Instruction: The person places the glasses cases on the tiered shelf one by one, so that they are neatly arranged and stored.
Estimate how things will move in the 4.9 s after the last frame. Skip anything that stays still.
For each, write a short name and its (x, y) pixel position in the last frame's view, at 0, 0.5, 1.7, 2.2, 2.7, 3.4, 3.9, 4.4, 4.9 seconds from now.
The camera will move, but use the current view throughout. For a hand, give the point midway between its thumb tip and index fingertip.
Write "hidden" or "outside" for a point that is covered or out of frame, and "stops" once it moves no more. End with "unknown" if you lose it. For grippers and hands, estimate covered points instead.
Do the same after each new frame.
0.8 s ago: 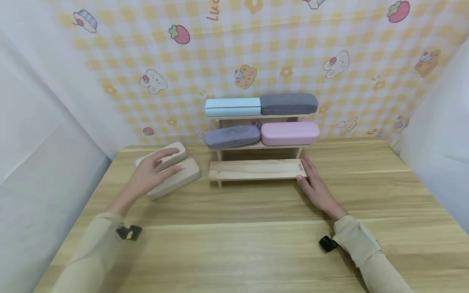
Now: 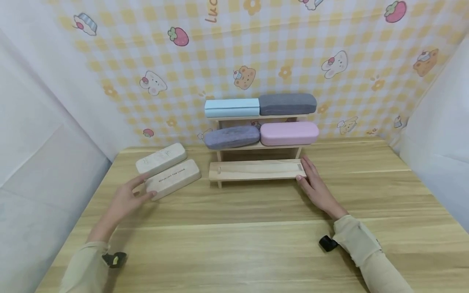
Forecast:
beige glasses case with dark lettering: (173, 179) (174, 179) (172, 180) (171, 177) (184, 172) (209, 166) (219, 167) (227, 165) (230, 166)
left hand: (149, 183) (153, 186) (152, 186) (151, 184) (162, 177) (187, 170) (198, 169) (206, 167) (209, 167)

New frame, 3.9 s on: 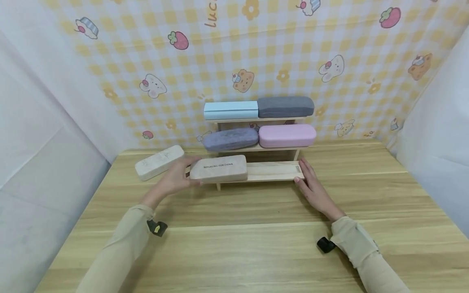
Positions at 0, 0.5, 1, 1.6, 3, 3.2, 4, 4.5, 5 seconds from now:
beige glasses case with dark lettering: (218, 168) (226, 167) (229, 167) stops
left hand: (197, 171) (205, 169) (208, 168) (208, 167) (135, 167) (136, 164) (141, 165) (145, 167) (146, 168)

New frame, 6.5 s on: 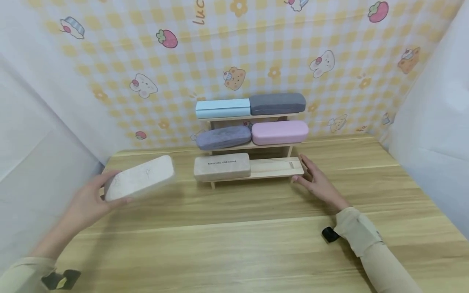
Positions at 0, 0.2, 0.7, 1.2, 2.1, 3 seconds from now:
off-white patterned glasses case: (140, 180) (155, 180) (190, 174) (225, 168) (265, 162) (282, 161)
left hand: (120, 187) (135, 187) (169, 179) (205, 172) (244, 164) (264, 162)
right hand: (296, 165) (301, 166) (313, 164) (317, 163) stops

